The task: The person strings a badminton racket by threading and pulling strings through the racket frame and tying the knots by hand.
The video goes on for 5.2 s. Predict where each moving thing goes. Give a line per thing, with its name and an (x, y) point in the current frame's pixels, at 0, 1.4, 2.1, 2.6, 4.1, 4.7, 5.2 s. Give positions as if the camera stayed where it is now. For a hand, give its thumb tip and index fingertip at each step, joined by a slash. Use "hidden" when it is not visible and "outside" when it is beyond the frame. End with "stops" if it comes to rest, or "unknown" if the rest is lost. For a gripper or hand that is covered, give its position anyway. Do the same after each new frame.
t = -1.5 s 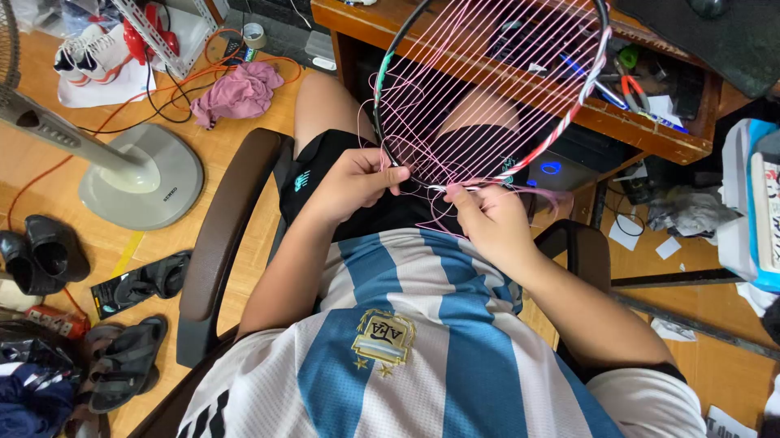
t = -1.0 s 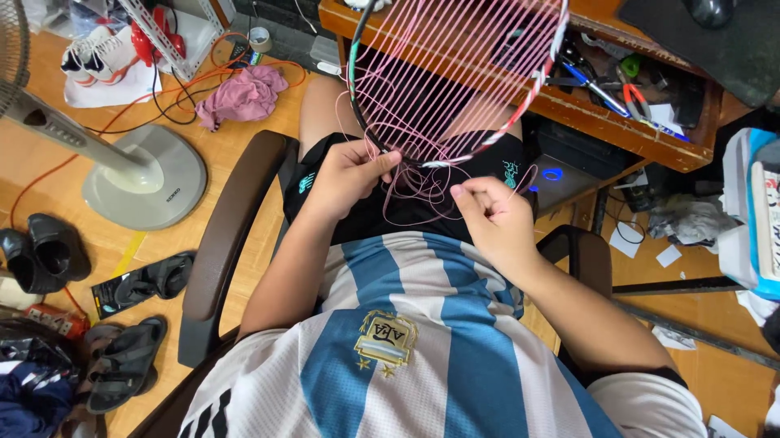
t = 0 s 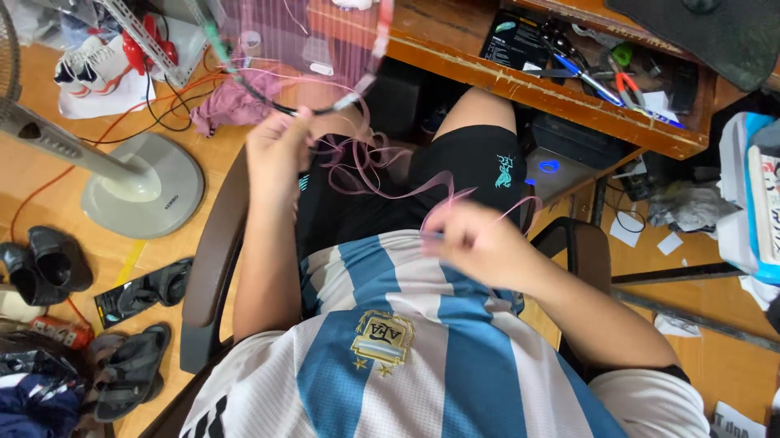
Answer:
badminton racket: (296, 30) (379, 46) (265, 19) (471, 66) (383, 44) (438, 58) (417, 46)
pink racket string: (396, 176) (420, 191) (410, 209) (445, 190) (442, 202) (440, 197) (437, 208)
left hand: (303, 110)/(305, 136) (346, 142)/(342, 154) (285, 103)/(285, 128) (401, 166)/(401, 178) (360, 133)/(355, 154) (386, 157)/(385, 175) (376, 147)/(376, 150)
right hand: (429, 251)/(457, 250) (479, 180)/(466, 182) (444, 279)/(443, 280) (457, 188)/(448, 196) (424, 261)/(418, 259) (450, 190)/(445, 193) (456, 272)/(435, 205)

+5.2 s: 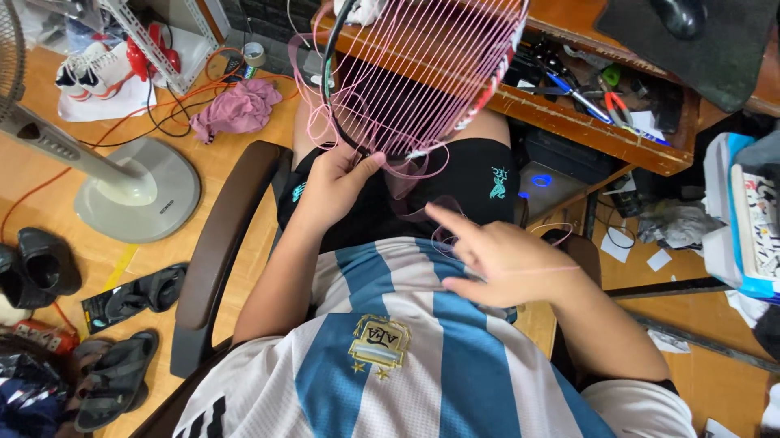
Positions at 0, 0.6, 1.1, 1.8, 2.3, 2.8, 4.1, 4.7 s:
badminton racket: (423, 63) (462, 78) (459, 77) (437, 73) (463, 78) (447, 74) (459, 73) (428, 70)
pink racket string: (439, 219) (462, 218) (439, 207) (454, 216) (440, 212) (454, 221) (458, 199) (465, 230)
left hand: (380, 158)/(380, 161) (396, 177)/(391, 190) (393, 166)/(389, 182) (380, 157)/(380, 170) (395, 162)/(386, 177) (387, 163)/(376, 181) (392, 167)/(391, 180) (379, 155)/(366, 176)
right hand: (456, 282)/(436, 216) (458, 189)/(452, 191) (430, 239)/(428, 242) (474, 188)/(460, 195) (446, 216)/(440, 220) (462, 195)/(467, 206) (440, 223)/(434, 228) (449, 196)/(448, 191)

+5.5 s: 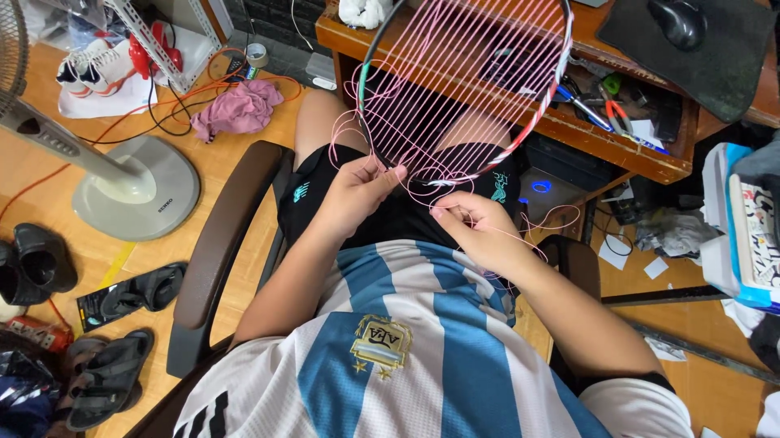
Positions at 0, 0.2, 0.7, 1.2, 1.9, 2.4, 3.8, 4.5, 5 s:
badminton racket: (463, 79) (464, 78) (442, 73) (479, 83) (439, 65) (467, 76) (465, 75) (409, 63) (473, 83)
pink racket string: (445, 204) (442, 206) (471, 241) (452, 215) (448, 216) (452, 208) (446, 197) (416, 230) (457, 209)
left hand: (399, 168)/(390, 184) (401, 169)/(392, 185) (392, 159)/(382, 179) (410, 177)/(394, 192) (390, 160)/(380, 175) (403, 172)/(399, 181) (400, 167)/(388, 183) (369, 148)/(356, 169) (406, 174)/(392, 190)
right hand: (436, 216)/(434, 215) (430, 226)/(428, 225) (418, 300)/(418, 295) (453, 197)/(456, 198) (432, 252)/(423, 247) (460, 193)/(454, 196) (459, 190)/(461, 187) (435, 299)/(428, 298) (458, 199)/(450, 200)

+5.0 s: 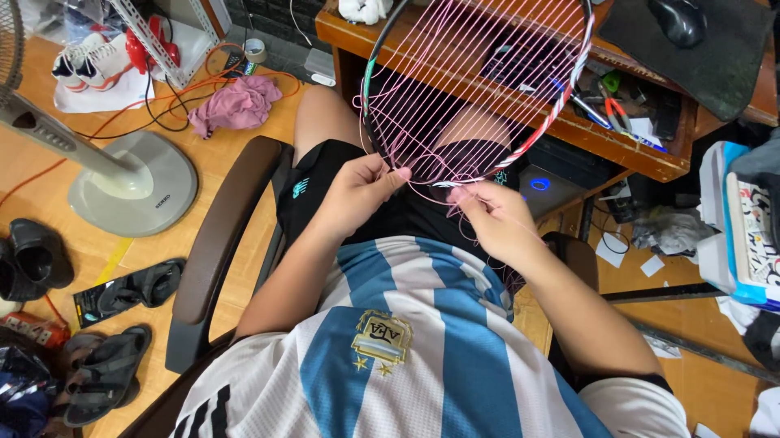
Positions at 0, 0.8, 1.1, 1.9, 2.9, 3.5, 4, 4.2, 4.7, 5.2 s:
badminton racket: (475, 79) (454, 70) (458, 72) (445, 63) (463, 78) (462, 77) (492, 79) (489, 84) (482, 90) (478, 93)
pink racket string: (457, 207) (454, 219) (443, 226) (461, 204) (440, 187) (439, 192) (429, 185) (426, 184) (431, 215) (425, 200)
left hand: (406, 171)/(392, 187) (393, 159)/(385, 173) (399, 164)/(386, 177) (399, 156)/(372, 173) (389, 145)/(394, 181) (374, 145)/(390, 171) (384, 157)/(408, 167) (373, 145)/(397, 147) (427, 256)/(405, 262) (419, 234)/(405, 235)
right hand: (458, 197)/(450, 198) (465, 217)/(459, 221) (473, 178)/(467, 202) (490, 167)/(481, 172) (449, 202)/(462, 167) (434, 235)/(434, 213) (485, 159)/(477, 164) (486, 156)/(475, 167) (479, 161)/(468, 174) (473, 167)/(465, 178)

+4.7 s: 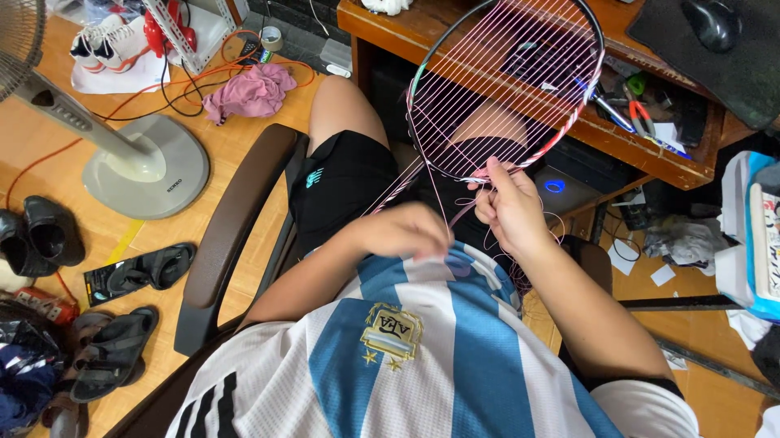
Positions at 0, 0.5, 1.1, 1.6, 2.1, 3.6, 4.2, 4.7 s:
badminton racket: (503, 88) (499, 91) (492, 95) (494, 96) (496, 97) (502, 88) (484, 78) (545, 131)
pink racket string: (445, 213) (440, 197) (444, 200) (444, 199) (442, 215) (474, 220) (461, 223) (542, 234)
left hand: (440, 255)/(416, 260) (432, 232)/(418, 233) (408, 138)/(397, 158) (428, 163)/(425, 165) (408, 246)/(406, 240) (417, 179)/(424, 222) (419, 175)/(424, 205) (457, 246)/(468, 235)
right hand: (496, 161)/(484, 173) (490, 166)/(481, 177) (479, 174)/(467, 187) (481, 176)/(473, 187) (484, 173)/(477, 184) (458, 210)/(448, 222) (458, 208)/(455, 197) (484, 228)/(482, 212)

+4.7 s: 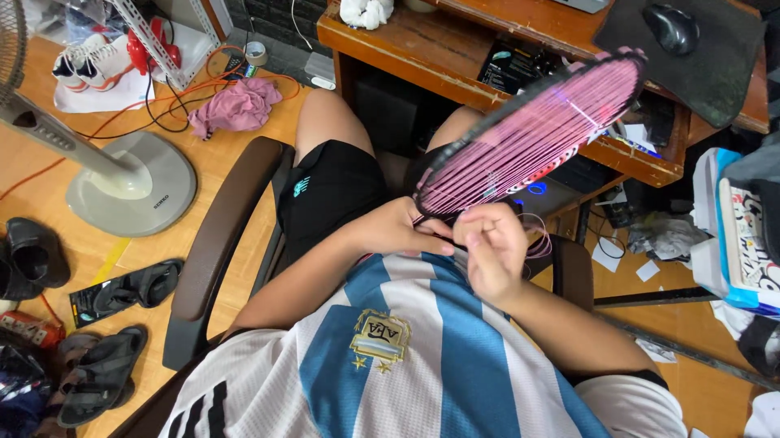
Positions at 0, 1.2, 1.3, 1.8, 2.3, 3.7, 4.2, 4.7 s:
badminton racket: (526, 136) (491, 99) (492, 99) (463, 82) (423, 79) (456, 93) (458, 94) (462, 94)
pink racket string: (526, 237) (445, 240) (445, 251) (440, 216) (420, 205) (441, 213) stops
left hand: (446, 251)/(456, 240) (429, 237)/(433, 222) (431, 237)/(433, 227) (411, 180)/(416, 214) (375, 160)/(388, 206) (392, 154)/(415, 200) (395, 153)/(412, 203) (388, 150)/(408, 204)
right hand: (471, 233)/(468, 217) (444, 222)/(448, 192) (448, 220)/(457, 199) (463, 208)/(450, 205) (467, 202)/(451, 189) (466, 191)/(482, 182) (466, 191)/(482, 188) (466, 192)/(482, 191)

